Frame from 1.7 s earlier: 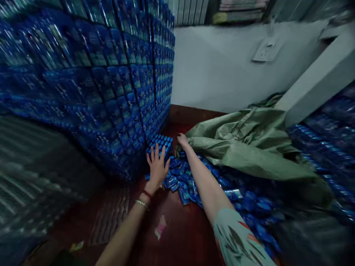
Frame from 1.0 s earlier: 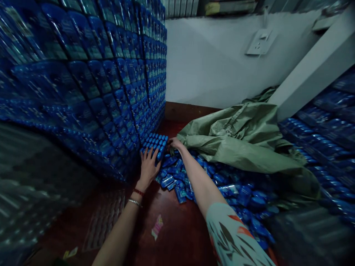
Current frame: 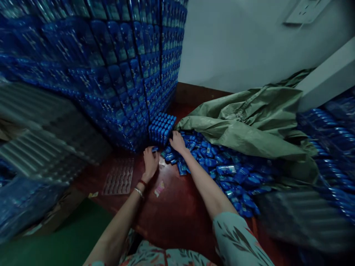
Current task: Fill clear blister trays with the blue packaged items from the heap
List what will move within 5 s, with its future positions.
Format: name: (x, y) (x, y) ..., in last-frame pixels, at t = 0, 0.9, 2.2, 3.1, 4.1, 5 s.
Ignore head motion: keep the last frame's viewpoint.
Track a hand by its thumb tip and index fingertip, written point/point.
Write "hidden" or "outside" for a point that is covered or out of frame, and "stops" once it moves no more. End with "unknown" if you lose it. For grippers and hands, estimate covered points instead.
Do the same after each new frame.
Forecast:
clear blister tray: (119, 176) (119, 176) (169, 201) (171, 217) (171, 216) (170, 211)
small blue pack: hidden hidden (193, 191) (195, 198) hidden (172, 193)
small blue pack: (155, 149) (147, 171) stops
left hand: (156, 151)/(156, 146) (165, 188)/(162, 174) (165, 220)/(167, 206) (163, 221)/(162, 213) (171, 222)/(173, 206) (171, 216)/(171, 199)
right hand: (171, 138)/(171, 132) (186, 184)/(183, 170) (201, 197)/(200, 188) (199, 194)/(198, 190) (181, 206)/(172, 201) (182, 174)/(178, 167)

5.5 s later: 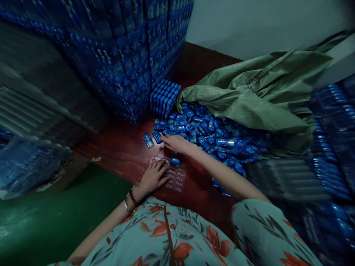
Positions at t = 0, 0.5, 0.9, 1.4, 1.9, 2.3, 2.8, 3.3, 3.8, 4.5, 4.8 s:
clear blister tray: (169, 174) (167, 171) (167, 172) (168, 173) (166, 168) stops
small blue pack: (167, 147) (164, 154) stops
small blue pack: (158, 137) (158, 137) (158, 137) (158, 137) (158, 137) (151, 139) (142, 143) (161, 159) stops
small blue pack: hidden hidden hidden hidden (177, 136) (174, 148) (195, 160) (175, 160) stops
small blue pack: (148, 140) (148, 140) (148, 140) (148, 140) (148, 140) (148, 140) (148, 140) (148, 140) (148, 140) (143, 144) (152, 162)
small blue pack: hidden hidden hidden hidden hidden hidden (186, 148) (186, 148) (186, 148) (190, 153) (174, 165)
left hand: (169, 177)/(170, 165) (164, 171)/(164, 164) (163, 170)/(165, 165) (164, 170)/(166, 165) (152, 150)/(156, 147) (160, 138)/(163, 137) (145, 144)/(146, 140) (156, 163)/(164, 159) (159, 162)/(166, 158) (142, 144)/(138, 140) (147, 166)/(149, 160)
right hand: (166, 144)/(159, 140) (165, 149)/(162, 150) (169, 151)/(160, 149) (162, 153)/(159, 150) (179, 135)/(175, 137) (179, 150)/(174, 143) (195, 163)/(194, 158) (179, 165)/(174, 162) (171, 162)/(168, 161) (192, 159)/(190, 152) (179, 170)/(176, 165)

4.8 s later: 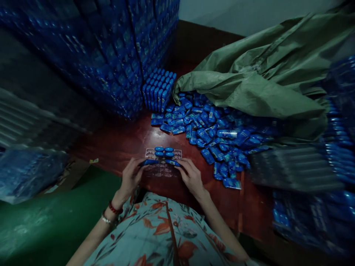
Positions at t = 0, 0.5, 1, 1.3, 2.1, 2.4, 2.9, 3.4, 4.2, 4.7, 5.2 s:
clear blister tray: (163, 163) (163, 163) (163, 163) (163, 163) (163, 163) (163, 163) (163, 163) (167, 169) (170, 176) stops
small blue pack: (150, 162) (158, 166) (168, 172) stops
small blue pack: (172, 163) (175, 168) (179, 175) stops
small blue pack: hidden hidden hidden (159, 130) (158, 166) (160, 168) (163, 173) (166, 177) stops
small blue pack: hidden hidden (177, 131) (179, 135) (170, 168) (171, 170) (174, 175) (177, 180) stops
left hand: (144, 166)/(147, 159) (159, 165)/(165, 161) (163, 133)/(167, 127) (154, 133)/(158, 129) (154, 170)/(163, 164) (156, 172)/(165, 170) (157, 174)/(165, 171) (161, 167)/(166, 154) (161, 144)/(162, 143) (174, 141)/(180, 133) (148, 160)/(147, 156)
right hand: (179, 168)/(175, 163) (169, 165)/(164, 163) (185, 136)/(178, 128) (184, 139)/(179, 133) (177, 171)/(170, 169) (172, 173)/(165, 170) (168, 175)/(163, 169) (206, 151)/(217, 140) (192, 135)/(185, 131) (180, 147)/(179, 142) (185, 149)/(182, 143)

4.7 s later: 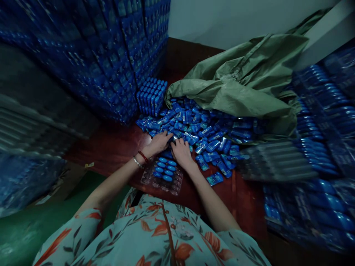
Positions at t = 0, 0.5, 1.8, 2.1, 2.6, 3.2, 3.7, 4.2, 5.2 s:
small blue pack: hidden (141, 157) (154, 173) stops
small blue pack: (174, 140) (173, 144) (163, 175) stops
small blue pack: (168, 153) (168, 153) (168, 153) (171, 152) (146, 152) (146, 193) (152, 192) (151, 184) (152, 168)
small blue pack: hidden hidden hidden (179, 150) (182, 147) (177, 188) (163, 187) (161, 183) (161, 171)
left hand: (167, 142)/(172, 135) (141, 159)/(140, 156) (153, 154)/(158, 150) (166, 152)/(175, 149) (143, 151)/(143, 145) (141, 198)/(145, 194) (150, 194)/(152, 191) (151, 187)/(150, 184) (165, 133)/(166, 125)
right hand: (173, 148)/(172, 143) (177, 149)/(175, 143) (182, 175)/(175, 167) (183, 157)/(180, 148) (179, 154)/(177, 145) (183, 191)/(180, 185) (170, 192)/(164, 188) (160, 190)/(157, 184) (184, 157)/(187, 150)

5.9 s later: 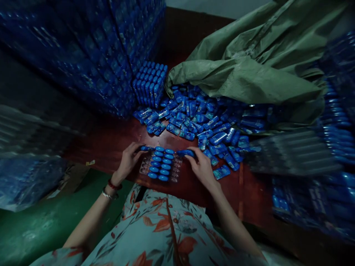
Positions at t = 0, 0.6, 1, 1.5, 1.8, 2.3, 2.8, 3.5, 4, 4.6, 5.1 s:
small blue pack: (146, 149) (147, 143) (147, 139) stops
small blue pack: (186, 153) (181, 149) (177, 145) stops
small blue pack: hidden hidden hidden (147, 127) (130, 147) (142, 145) (143, 144) (146, 142) stops
small blue pack: hidden hidden hidden (186, 140) (193, 158) (178, 152) (178, 149) (176, 147) stops
small blue pack: hidden hidden hidden hidden hidden hidden hidden hidden (131, 146) (140, 149) (142, 148)
small blue pack: hidden hidden hidden hidden hidden hidden hidden hidden (196, 153) (177, 152) (176, 151)
left hand: (144, 150)/(145, 146) (146, 152)/(151, 153) (150, 141)/(155, 135) (152, 132)/(150, 129) (135, 150)/(135, 149) (142, 149)/(152, 143) (148, 146)/(156, 143) (151, 124)/(149, 119) (129, 147)/(128, 144) (144, 149)/(145, 144) (145, 151)/(153, 147)
right hand: (189, 155)/(187, 148) (182, 152)/(176, 151) (180, 144)/(174, 139) (190, 141)/(189, 138) (198, 159)/(196, 152) (186, 154)/(178, 150) (182, 152)/(178, 146) (169, 130)/(166, 126) (198, 153)/(197, 150) (181, 157)/(176, 157) (178, 153)/(176, 153)

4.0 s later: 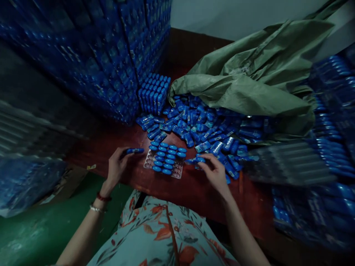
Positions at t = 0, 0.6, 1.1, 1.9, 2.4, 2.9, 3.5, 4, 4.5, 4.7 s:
small blue pack: (134, 151) (143, 154) (145, 153) (148, 151) stops
small blue pack: (196, 160) (178, 159) (177, 157) stops
small blue pack: hidden hidden hidden (153, 133) (137, 157) (148, 157) stops
small blue pack: hidden hidden hidden (196, 159) (178, 162) (177, 161) stops
small blue pack: hidden hidden hidden hidden (163, 137) (163, 137) (163, 137) (158, 130) (135, 165) (145, 162)
small blue pack: hidden hidden hidden hidden (209, 168) (209, 168) (204, 164) (178, 166) (174, 164) (175, 165)
left hand: (131, 153)/(131, 149) (146, 155)/(147, 150) (147, 157)/(154, 153) (151, 136)/(152, 133) (134, 160)/(132, 156) (143, 163)/(151, 160) (152, 136)/(150, 138) (156, 134)/(157, 131) (131, 167)/(132, 162) (138, 168)/(147, 161)
right hand: (198, 160)/(198, 157) (181, 163)/(176, 164) (179, 160)/(177, 160) (192, 162)/(195, 155) (184, 166)/(176, 162) (183, 165)/(175, 160) (208, 169)/(204, 161) (185, 172)/(176, 163) (180, 167)/(173, 167) (179, 169)/(171, 163)

